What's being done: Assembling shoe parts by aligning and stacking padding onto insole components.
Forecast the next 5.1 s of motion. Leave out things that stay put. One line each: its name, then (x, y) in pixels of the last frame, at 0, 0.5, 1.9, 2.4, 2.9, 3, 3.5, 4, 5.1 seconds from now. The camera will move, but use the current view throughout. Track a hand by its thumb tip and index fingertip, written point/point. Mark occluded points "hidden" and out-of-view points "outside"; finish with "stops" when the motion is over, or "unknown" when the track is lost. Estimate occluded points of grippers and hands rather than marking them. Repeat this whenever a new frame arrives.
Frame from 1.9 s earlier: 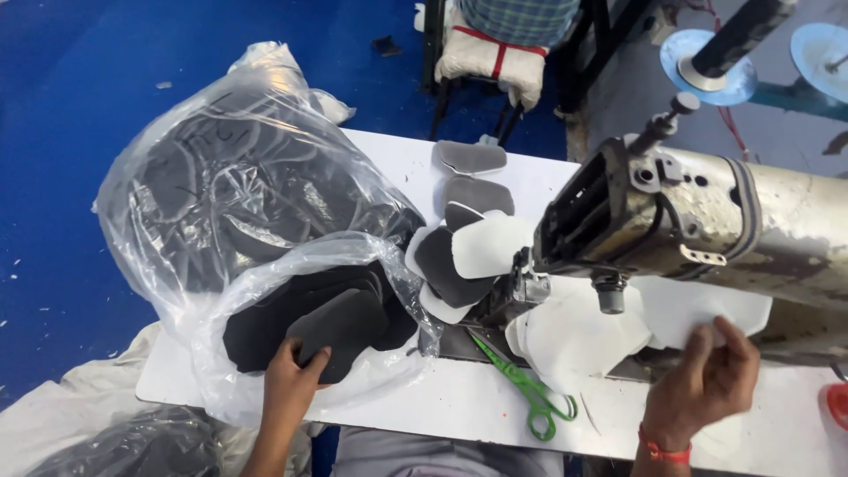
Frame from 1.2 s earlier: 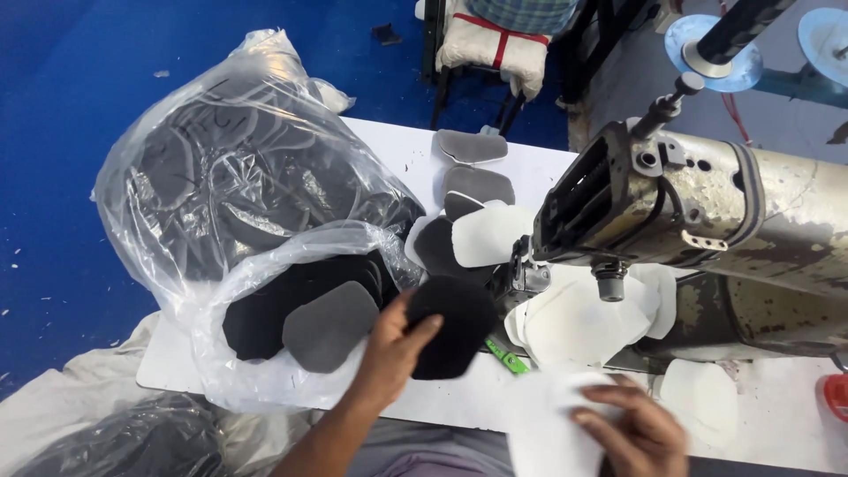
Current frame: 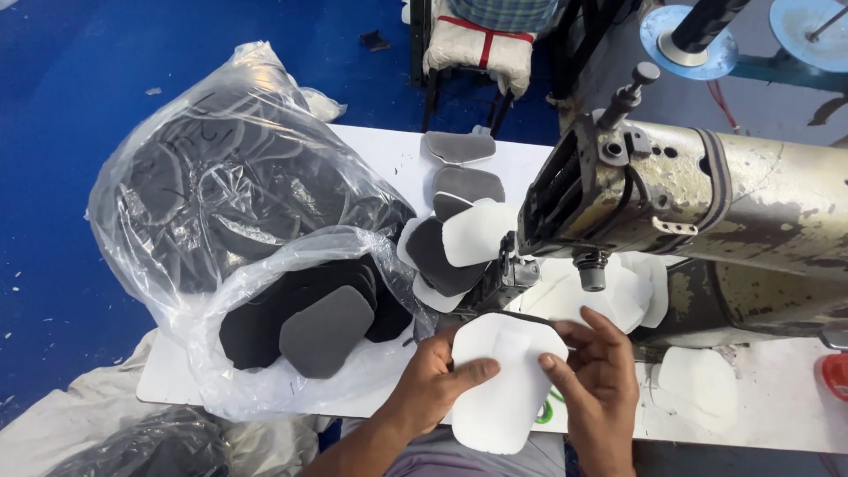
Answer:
white insole piece: (504, 382) (514, 387) (459, 274) (457, 242) (453, 237) (451, 232) (443, 236) (441, 251) (465, 255)
left hand: (495, 364)/(503, 339) (510, 390)/(513, 310) (468, 309)/(466, 271) (455, 280)/(470, 244) (449, 276)/(469, 239) (448, 270)/(467, 233) (452, 281)/(463, 259) (464, 283)/(463, 253) (490, 315)/(497, 288)
right hand: (545, 358)/(581, 314) (516, 381)/(518, 354) (517, 295)/(515, 279) (618, 299)/(628, 278) (742, 334)/(758, 315) (641, 319)/(643, 308) (486, 279)/(478, 299) (483, 287)/(474, 302) (766, 327)/(805, 300)

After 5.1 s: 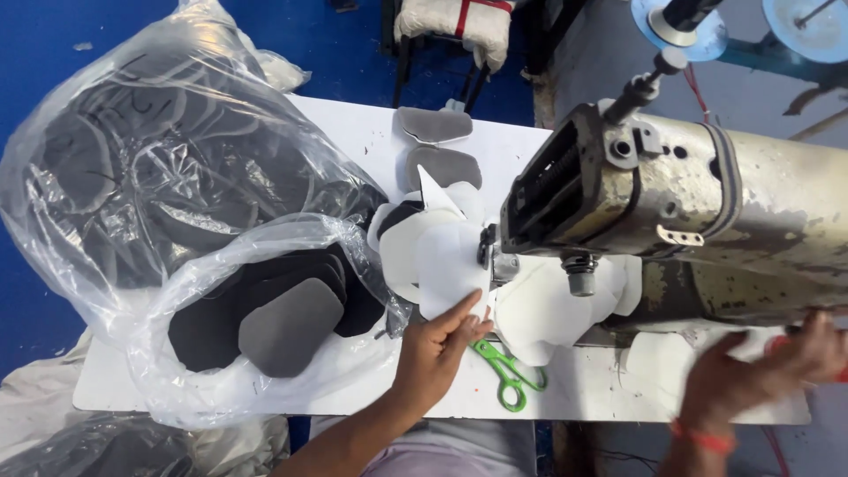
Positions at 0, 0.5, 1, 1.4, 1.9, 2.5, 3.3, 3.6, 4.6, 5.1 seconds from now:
white insole piece: (452, 269) (465, 247) (459, 261) (459, 261) (459, 261) (459, 261) (459, 261) (459, 261) (459, 261) hidden
grey and black foam padding piece: (289, 326) (289, 326) (296, 330) (271, 344) (440, 412) (462, 370) (496, 346) (498, 345) (396, 257) hidden
white insole piece: (546, 307) (546, 307) (551, 316) (556, 356) (499, 434) (540, 418) (490, 395) (489, 398) (436, 308) (446, 263)
left hand: (473, 324)/(481, 294) (447, 276)/(458, 243) (270, 338)/(251, 302) (265, 347)/(271, 325) (422, 367)/(440, 357) (444, 338)/(457, 315) (477, 374)/(485, 348) (472, 374)/(483, 348) (446, 344)/(443, 309) (449, 293)/(447, 254)
right hand: (750, 337)/(792, 313) (582, 310)/(617, 293) (592, 325)/(597, 319) (600, 348)/(609, 324) (490, 384)/(493, 394) (562, 392)/(583, 358) (513, 372)/(557, 325) (523, 365)/(543, 325) (466, 334)/(488, 281) (503, 284)/(497, 272)

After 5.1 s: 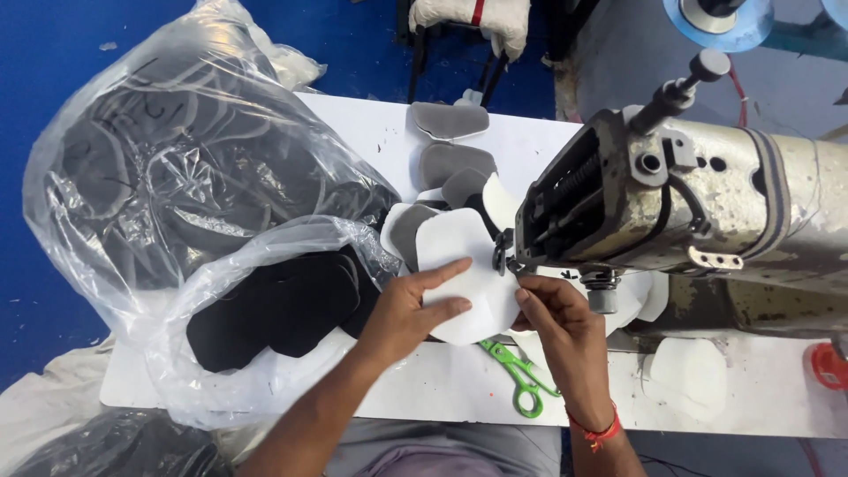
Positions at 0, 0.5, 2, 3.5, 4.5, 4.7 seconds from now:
white insole piece: (466, 276) (463, 258) (442, 262) (482, 236) (463, 268) (463, 268)
white insole piece: hidden hidden hidden (568, 324) (565, 355) (563, 368)
left hand: (468, 307)/(467, 264) (455, 284)/(476, 246) (456, 292)/(460, 256) (465, 288)/(483, 251) (305, 336)/(264, 312) (308, 340)/(260, 313)
right hand: (526, 297)/(520, 284) (800, 371)/outside (482, 296)/(472, 311) (612, 337)/(649, 317) (597, 351)/(600, 340) (595, 357)/(611, 339)

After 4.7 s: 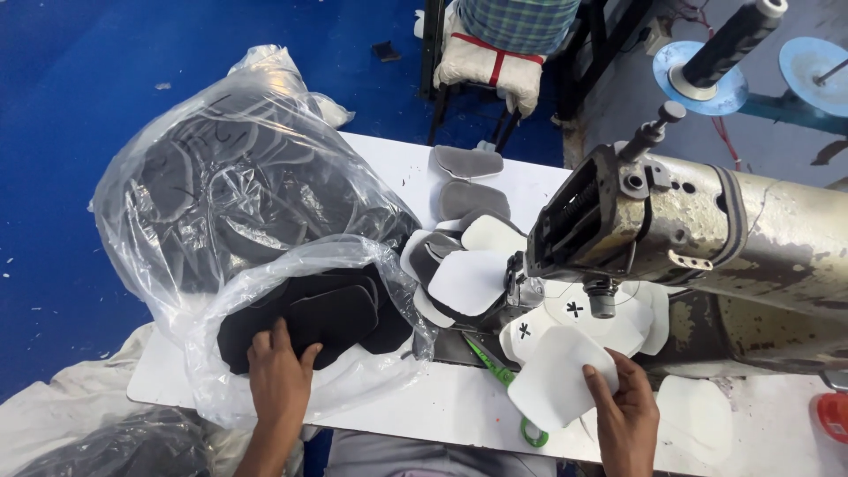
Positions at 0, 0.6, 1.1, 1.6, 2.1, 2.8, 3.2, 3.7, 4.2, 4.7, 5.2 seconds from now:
white insole piece: (468, 281) (468, 281) (468, 281) (468, 281) (468, 281) (493, 242) (502, 232) stops
grey and black foam padding piece: (330, 321) (330, 321) (331, 320) (335, 324) (337, 341) (468, 292) (494, 354) (537, 341) (544, 346) (535, 346) (534, 347)
white insole piece: (560, 378) (567, 387) (566, 396) (567, 401) (568, 411) (582, 414) (585, 431) (524, 411) (523, 414) stops
left hand: (321, 348)/(280, 320) (320, 347)/(289, 322) (317, 346)/(279, 310) (309, 342)/(285, 314) (316, 337)/(306, 320) (462, 292)/(468, 274) (487, 341)/(490, 316) (479, 343)/(505, 361) (511, 384)/(515, 355) stops
right hand: (590, 368)/(605, 354) (581, 381)/(586, 361) (581, 386)/(582, 368) (576, 389)/(574, 372) (577, 391)/(577, 376) (594, 397)/(595, 378) (608, 423)/(622, 400) (544, 402)/(564, 380) (553, 390)/(593, 357) (562, 382)/(576, 357) (559, 384)/(568, 357)

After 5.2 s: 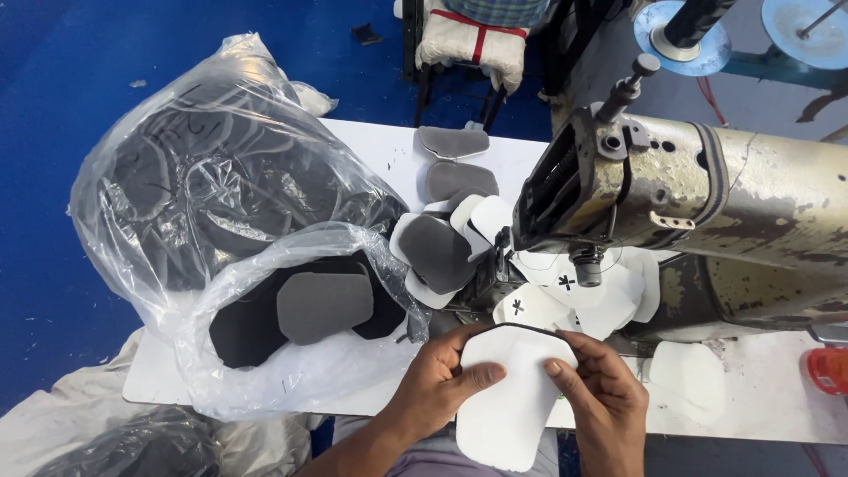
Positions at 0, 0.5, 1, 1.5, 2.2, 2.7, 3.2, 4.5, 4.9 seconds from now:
grey and black foam padding piece: (523, 327) (484, 305) (449, 284) (429, 274) (443, 223) (451, 202) hidden hidden hidden
white insole piece: (511, 396) (518, 386) (486, 324) (468, 304) (464, 268) (451, 253) (454, 240) (435, 259) (451, 286)
left hand: (500, 367)/(503, 336) (487, 403)/(498, 351) (447, 347)/(426, 301) (444, 339)/(451, 326) (462, 292)/(467, 256) (447, 276)/(465, 243) (448, 266)/(466, 233) (416, 267)/(413, 243) (461, 338)/(470, 310)
right hand: (551, 363)/(560, 335) (544, 365)/(542, 347) (504, 330)/(511, 298) (488, 322)/(497, 293) (513, 287)/(510, 278) (752, 343)/(770, 309) (578, 312)/(569, 310) (483, 280)/(472, 292) (505, 291)/(493, 292)

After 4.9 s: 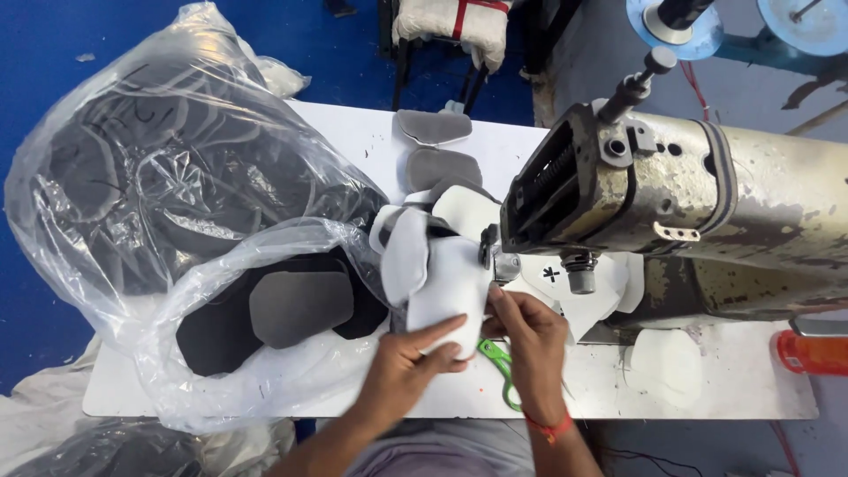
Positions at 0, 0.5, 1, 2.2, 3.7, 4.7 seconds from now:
white insole piece: (448, 297) (459, 274) (436, 229) (416, 229) stops
grey and black foam padding piece: (301, 306) (301, 306) (301, 306) (347, 352) (493, 337) (433, 268)
white insole piece: hidden hidden hidden (626, 365) (482, 394) (460, 320)
left hand: (457, 349)/(466, 319) (475, 326)/(478, 292) (444, 272)/(467, 248) (350, 321)/(348, 295) (465, 368)/(473, 347) (441, 343)/(413, 295)
right hand: (503, 297)/(490, 297) (750, 332)/(782, 308) (546, 295)/(571, 262) (660, 369)/(679, 350) (526, 367)/(541, 324) (490, 325)/(507, 279)

